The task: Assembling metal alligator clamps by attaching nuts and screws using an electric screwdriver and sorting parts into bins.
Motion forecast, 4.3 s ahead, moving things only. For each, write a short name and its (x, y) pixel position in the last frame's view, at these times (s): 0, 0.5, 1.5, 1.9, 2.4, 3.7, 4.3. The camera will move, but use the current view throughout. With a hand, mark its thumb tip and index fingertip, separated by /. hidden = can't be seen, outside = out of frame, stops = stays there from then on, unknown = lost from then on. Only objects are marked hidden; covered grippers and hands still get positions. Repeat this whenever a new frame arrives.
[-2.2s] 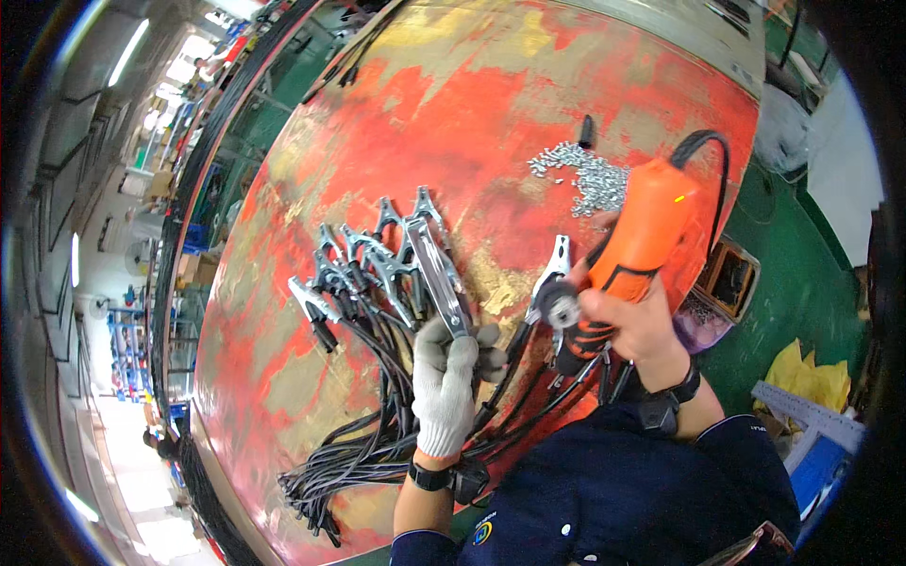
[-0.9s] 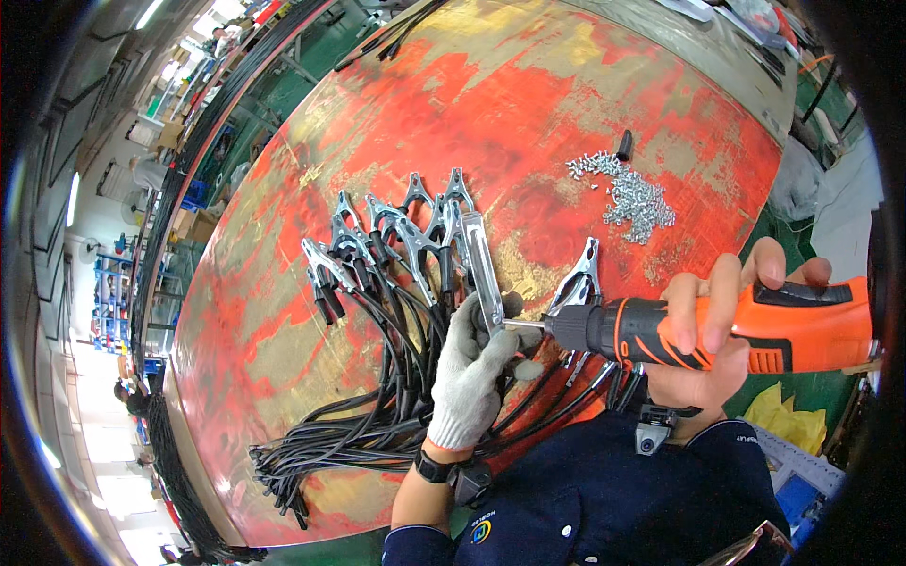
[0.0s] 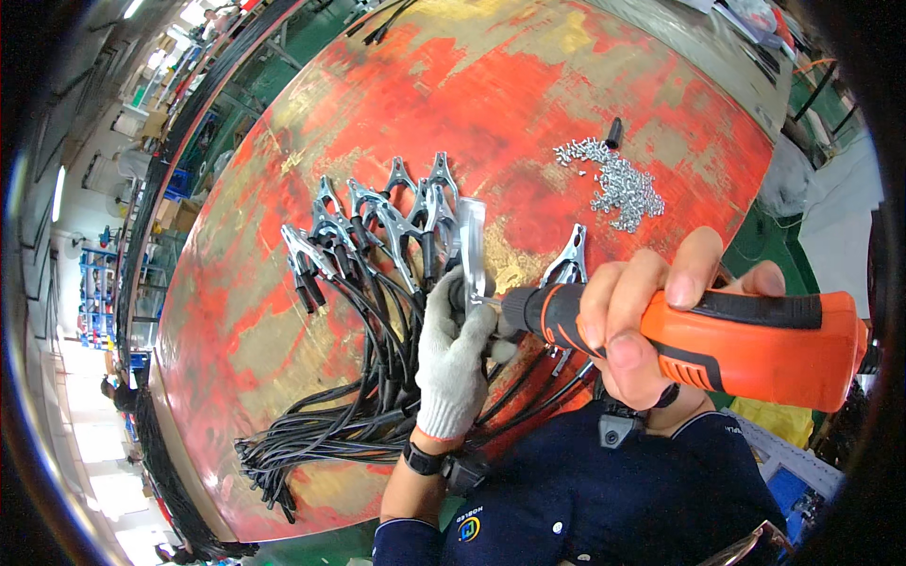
orange electric screwdriver: (694, 337) (713, 263) (718, 240) (687, 255) (669, 255) (723, 328) (699, 338)
metal alligator clamp with cable: (473, 255) (413, 234) hidden hidden hidden hidden hidden
metal alligator clamp with cable: hidden hidden (552, 294) (541, 281) (508, 275) (474, 262) (469, 262)
left hand: (486, 306)/(469, 273) (430, 298)/(393, 270) (547, 348)/(538, 332) (520, 343)/(518, 336) (502, 341)/(500, 331) (500, 327)/(479, 282) (499, 326)/(477, 284)
right hand: (604, 351)/(791, 280) (625, 305)/(629, 235) (688, 255)/(695, 219) (649, 277)/(659, 202) (614, 283)/(635, 206) (713, 344)/(802, 259) (668, 368)/(809, 284)

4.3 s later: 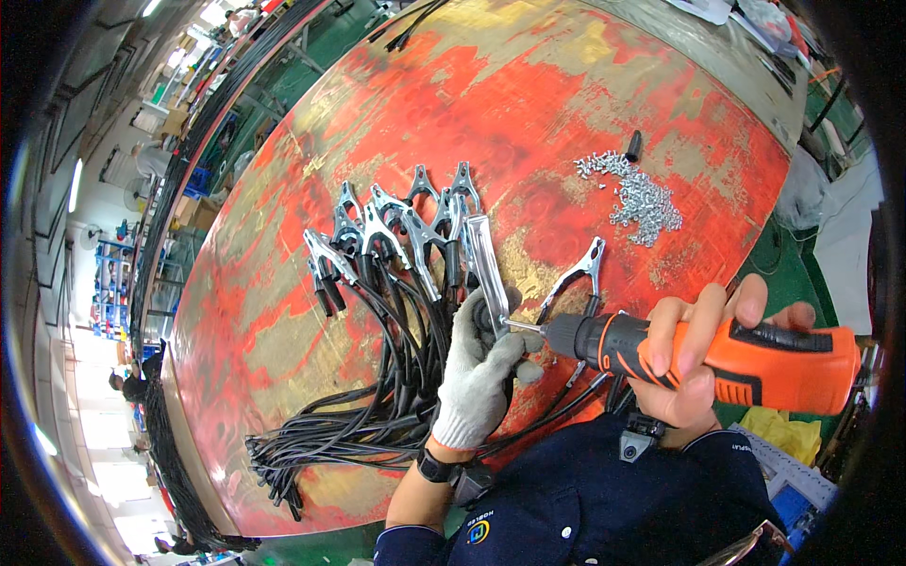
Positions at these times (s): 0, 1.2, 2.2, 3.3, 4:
orange electric screwdriver: (708, 355) (522, 279) (722, 266) (608, 273) (693, 274)
metal alligator clamp with cable: (487, 273) (450, 295) hidden hidden hidden
metal alligator clamp with cable: (587, 269) (587, 269) (584, 261) (518, 271) (518, 269)
left hand: (515, 337)/(495, 294) (465, 355)/(423, 308) (542, 302)/(525, 299) (516, 346)/(502, 316) (530, 336)/(513, 292)
right hand: (677, 384)/(817, 305) (476, 338)/(485, 276) (687, 273)/(703, 223) (554, 307)/(573, 249) (619, 300)/(676, 223)

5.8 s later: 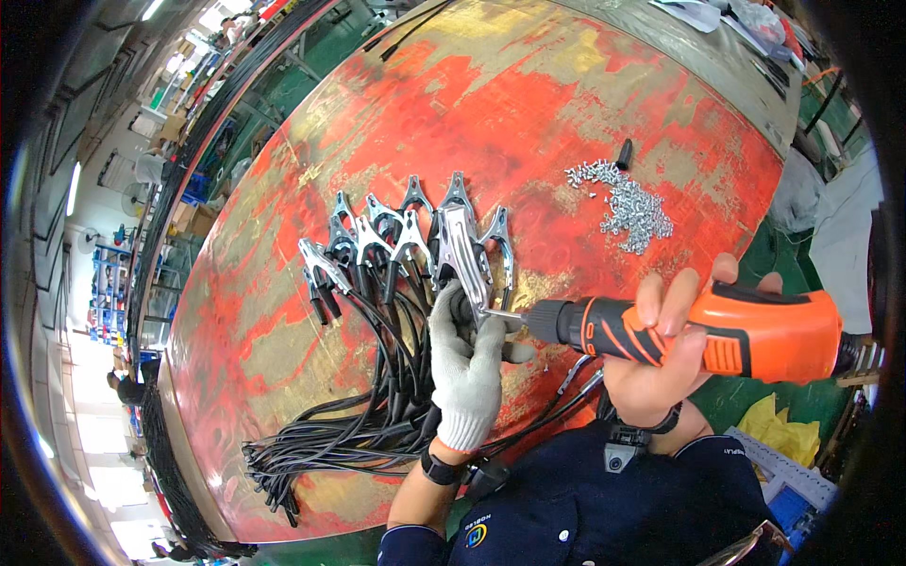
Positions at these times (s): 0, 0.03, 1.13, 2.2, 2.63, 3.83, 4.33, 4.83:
orange electric screwdriver: (701, 333) (697, 336) (542, 291) (680, 284) (689, 277) (728, 336) (707, 340) (690, 357)
metal alligator clamp with cable: (466, 262) (465, 263) (494, 292) hidden hidden hidden hidden hidden
metal alligator clamp with cable: (647, 349) (647, 349) (647, 349) (595, 312) (595, 283) (497, 282) (486, 279) (481, 275)
left hand: (495, 320)/(468, 286) (494, 320)/(467, 286) (479, 361)/(448, 321) (552, 355)/(555, 349) (532, 350)/(523, 327) (517, 338)/(510, 306) (514, 336)/(497, 305) (503, 324)/(488, 301)
right hand: (678, 337)/(769, 260) (670, 339)/(765, 260) (493, 342)/(500, 284) (628, 321)/(647, 240) (633, 313)/(652, 229) (768, 334)/(797, 255) (683, 349)/(799, 266) (608, 368)/(777, 310)

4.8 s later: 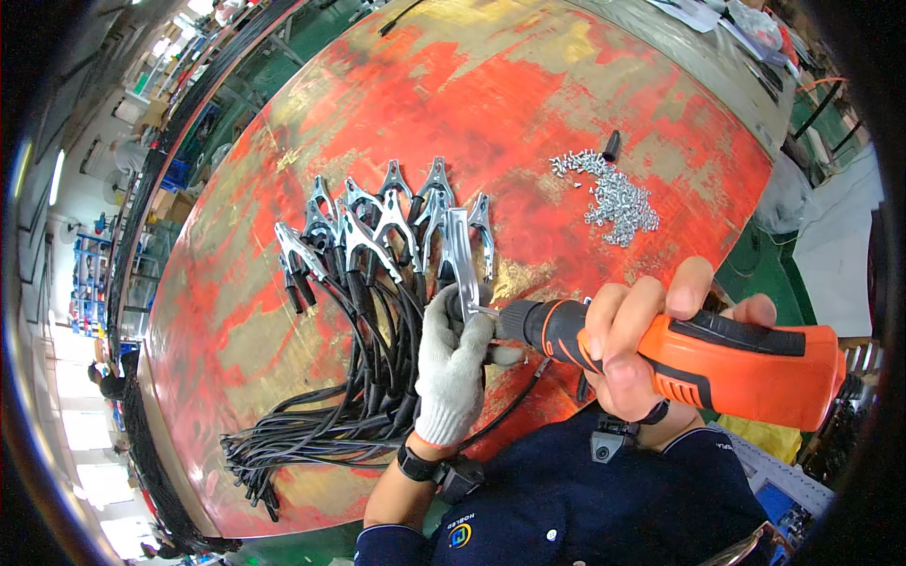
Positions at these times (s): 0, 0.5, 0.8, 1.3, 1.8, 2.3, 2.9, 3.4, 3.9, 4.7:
orange electric screwdriver: (687, 354) (549, 276) (557, 268) (711, 256) (632, 271) (586, 268) (529, 264) (586, 258) (690, 334) (661, 387)
metal alligator clamp with cable: (462, 263) (493, 266) (478, 281) hidden hidden hidden hidden hidden hidden hidden
metal alligator clamp with cable: (600, 329) (600, 329) (585, 329) (571, 329) (528, 296) (484, 265) (469, 271) (438, 269) (470, 267) (476, 261)
left hand: (484, 315)/(467, 290) (461, 339)/(432, 279) (482, 358)/(466, 310) (551, 369)/(536, 357) (516, 351)/(509, 340) (480, 336)/(460, 308) (483, 335)/(485, 310) (464, 327)/(449, 293) (478, 327)/(476, 295) (486, 317)/(468, 287)
right hand: (597, 364)/(779, 307) (494, 331)/(513, 252) (503, 320)/(514, 250) (701, 255)/(698, 222) (565, 304)/(590, 234) (533, 299)/(555, 245) (485, 309)/(498, 268) (527, 300)/(548, 240) (699, 363)/(790, 265) (581, 401)/(762, 354)

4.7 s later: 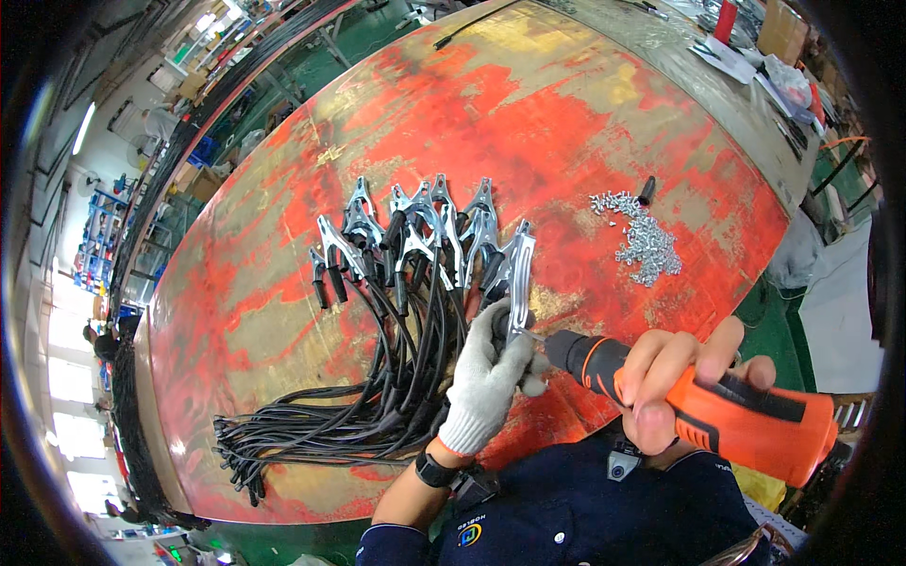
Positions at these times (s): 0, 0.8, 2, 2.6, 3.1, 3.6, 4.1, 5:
orange electric screwdriver: (694, 403) (649, 307) (755, 347) (755, 352) (716, 359) (739, 353) (834, 242) (713, 153)
metal alligator clamp with cable: (520, 283) (324, 218) hidden hidden hidden hidden hidden hidden
left hand: (526, 337)/(510, 307) (384, 287)/(339, 253) (402, 337)/(370, 305) (411, 345)/(379, 309) (446, 341)/(401, 307) unknown
right hand: (625, 413)/(773, 380) (607, 342)/(619, 287) (730, 351)/(747, 329) (733, 357)/(746, 336) (698, 374)/(716, 365) (722, 351)/(736, 347) (846, 240)/(837, 234) (730, 151)/(723, 157)

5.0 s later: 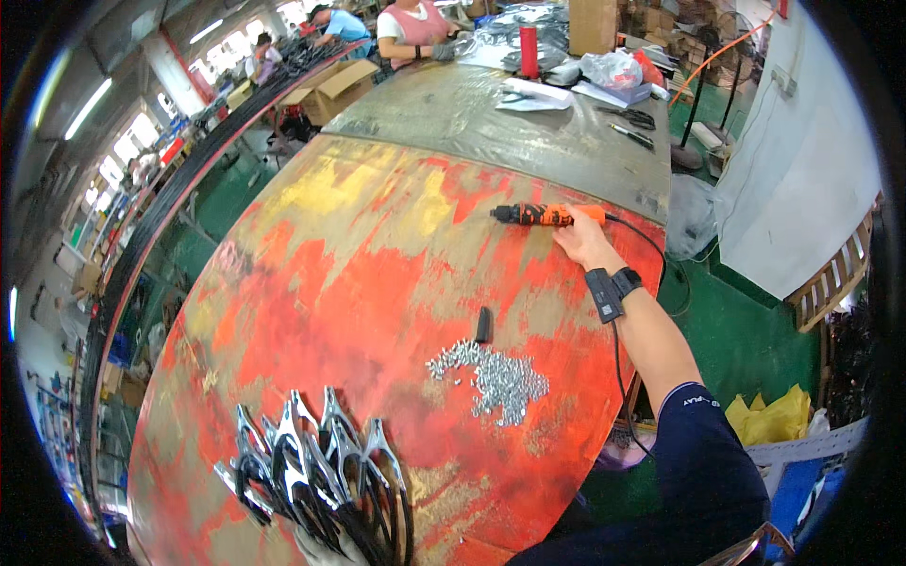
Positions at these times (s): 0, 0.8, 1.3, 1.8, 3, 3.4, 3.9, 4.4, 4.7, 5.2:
bundle of black cables with clamps: (333, 502) (333, 502) (352, 528) (317, 497) (257, 421) (281, 454) (293, 478) (219, 404) (219, 424) (219, 424)
black plastic handle sleeve: (484, 324) (515, 320) (602, 388) (613, 384) (584, 374) (565, 315) (548, 306) (540, 314) (539, 316) (537, 307)
left hand: (347, 530)/(291, 522) (373, 562)/(319, 554) outside/(365, 558) (341, 546)/(309, 519) (248, 444)/(249, 460) (278, 469)/(265, 472) (324, 507)/(266, 486) (236, 451)/(201, 430) (279, 443)/(247, 420) (406, 551)/(366, 528)
right hand: (570, 201)/(567, 208) (524, 330)/(520, 313) (611, 377)/(617, 357) (619, 375)/(630, 353) (582, 382)/(593, 355) (566, 328)/(566, 307) (554, 315)/(554, 294) (546, 323)/(552, 297) (540, 325)/(547, 303) (604, 399)/(612, 372)

